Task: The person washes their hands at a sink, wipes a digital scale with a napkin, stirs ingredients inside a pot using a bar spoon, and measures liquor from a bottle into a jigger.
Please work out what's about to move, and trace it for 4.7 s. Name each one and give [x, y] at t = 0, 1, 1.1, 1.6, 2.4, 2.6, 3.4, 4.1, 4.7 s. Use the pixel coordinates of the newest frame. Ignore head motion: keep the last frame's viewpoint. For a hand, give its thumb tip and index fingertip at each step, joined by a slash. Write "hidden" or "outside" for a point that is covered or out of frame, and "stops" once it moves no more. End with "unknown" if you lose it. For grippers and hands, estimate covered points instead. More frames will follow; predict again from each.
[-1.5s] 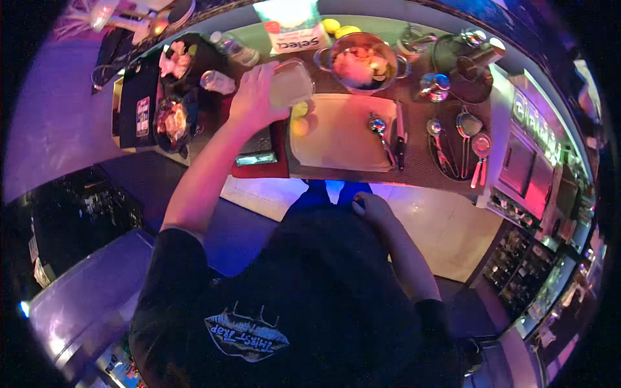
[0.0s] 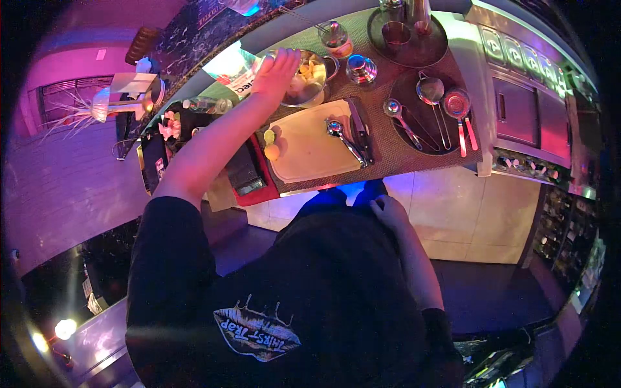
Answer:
clear rectangular container: [281, 70] [247, 104] [250, 103] [255, 103] hidden hidden hidden hidden hidden
left hand: [281, 68]/[296, 49] [246, 120]/[235, 94] [250, 120]/[243, 91] [262, 113]/[253, 83] [563, 260]/[571, 230] [578, 249]/[583, 222] unknown
right hand: [373, 204]/[379, 204] [397, 243]/[399, 248] [396, 255]/[397, 258] [396, 263]/[392, 265] [470, 288]/[466, 288] [483, 281]/[479, 281] unknown

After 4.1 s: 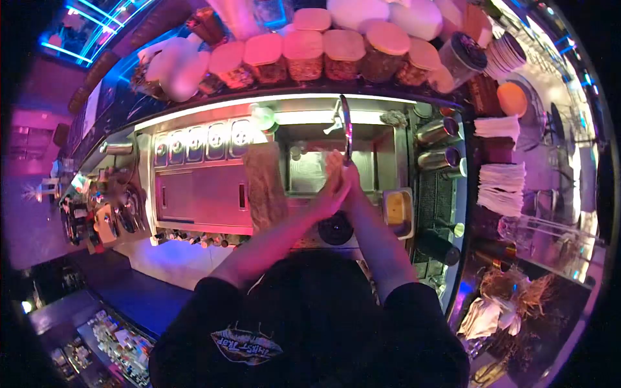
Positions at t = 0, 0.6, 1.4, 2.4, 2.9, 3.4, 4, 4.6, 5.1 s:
white paper napkin: hidden hidden hidden hidden hidden hidden [486, 134] [289, 226] [189, 296]
left hand: [347, 185]/[349, 172] [347, 168]/[347, 174] [341, 164]/[338, 175] [320, 139]/[308, 142] [272, 221]/[274, 216] [291, 245]/[285, 238] [289, 254]/[285, 252] [275, 231]/[274, 208] [180, 284]/[190, 286]
right hand: [346, 162]/[338, 157] [350, 164]/[341, 164] [350, 172]/[351, 178] [339, 239]/[344, 243] [343, 268]/[344, 253] [385, 205]/[387, 201] [479, 135]/[473, 139] [285, 255]/[286, 251] [184, 302]/[187, 297]

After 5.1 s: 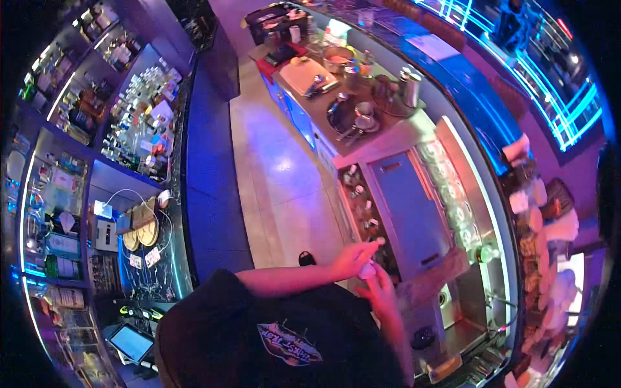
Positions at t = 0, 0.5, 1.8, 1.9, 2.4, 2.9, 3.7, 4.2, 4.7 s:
white paper napkin: [368, 269] [286, 180] [271, 49] [271, 48] [280, 51] [272, 58] [272, 63] [274, 49] [268, 47]
left hand: [370, 249]/[368, 259] [246, 209]/[239, 202] [234, 83]/[234, 86] [241, 71]/[242, 71] [261, 60]/[267, 53] [258, 61]/[265, 55] [246, 62]/[254, 51] unknown
right hand: [376, 276]/[371, 271] [288, 176]/[287, 175] [272, 50]/[271, 50] [273, 48]/[272, 48] [280, 53]/[280, 52] [271, 60]/[272, 59] [271, 64]/[273, 63] [271, 51]/[272, 50] [269, 46]/[269, 47]

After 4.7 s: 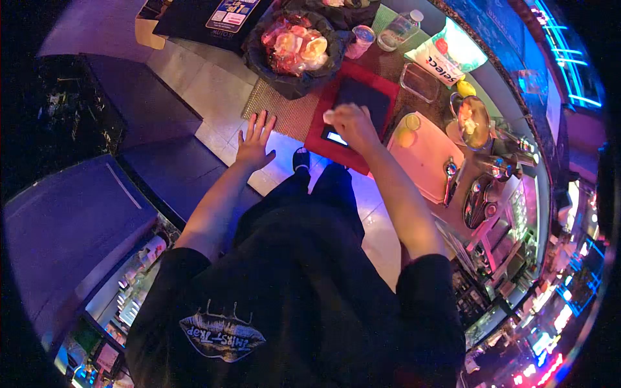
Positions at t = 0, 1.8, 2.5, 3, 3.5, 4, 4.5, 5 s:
black digital scale: [357, 113] [349, 120] [172, 37] [184, 0] stops
white paper napkin: [329, 116] [374, 150] [335, 151] [299, 133] [279, 120] [259, 109] [254, 104] [260, 111]
left hand: [271, 154]/[272, 120] [329, 100]/[331, 99] [134, 51]/[149, 50] [154, 3]/[165, 5] [172, 15]/[159, 6] [181, 28]/[149, 12] [184, 27]/[149, 14] [183, 28]/[147, 19]
right hand: [336, 117]/[333, 115] [377, 147]/[373, 150] [341, 149]/[335, 146] [305, 134]/[301, 133] [280, 124]/[279, 123] [265, 112]/[262, 113] [260, 107]/[258, 108] [267, 115]/[265, 114]

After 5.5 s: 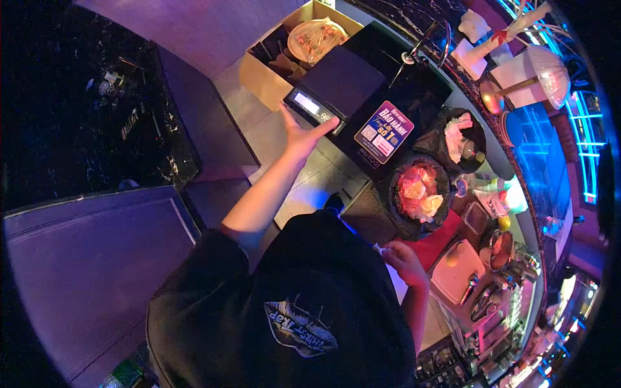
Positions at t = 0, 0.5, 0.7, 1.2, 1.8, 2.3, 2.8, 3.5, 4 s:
white paper napkin: [378, 248] [378, 250] [378, 248] [380, 247] [354, 90] [307, 71] [318, 114] [382, 196] [436, 180]
left hand: [334, 124]/[282, 103] [334, 126]/[287, 108] [333, 126]/[286, 109] [330, 125]/[286, 108] [330, 230]/[342, 227] [326, 220]/[327, 226] [333, 219]/[335, 220] [378, 206]/[388, 199] [418, 200]/[432, 184]
right hand: [385, 255]/[382, 254] [383, 255]/[381, 254] [383, 253]/[380, 253] [384, 252]/[380, 248] [353, 100]/[349, 93] [313, 71]/[313, 70] [323, 125]/[321, 123] [401, 236]/[393, 223] [385, 285]/[380, 267]

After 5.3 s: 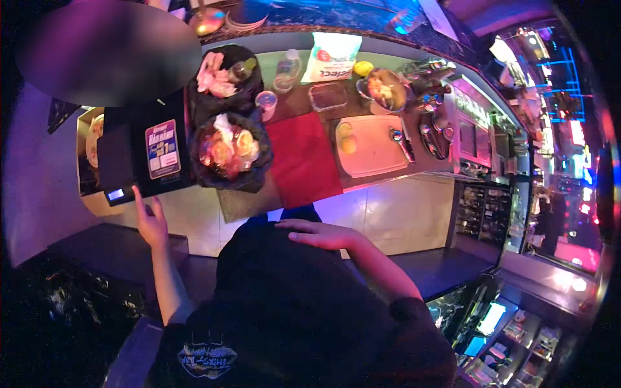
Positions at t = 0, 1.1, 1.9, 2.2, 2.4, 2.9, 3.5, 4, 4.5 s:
long metal bar spoon: [415, 66] [423, 65] [420, 90] [416, 91] [420, 93] [423, 83] [424, 85] [426, 86] [427, 89]
right hand: [293, 236]/[281, 226] [423, 62]/[426, 62] [405, 94]/[402, 94] [402, 99]/[397, 98] [402, 101]/[398, 98] [406, 89]/[404, 84] [405, 90]/[403, 87] [411, 99]/[408, 93] [411, 99]/[408, 93]

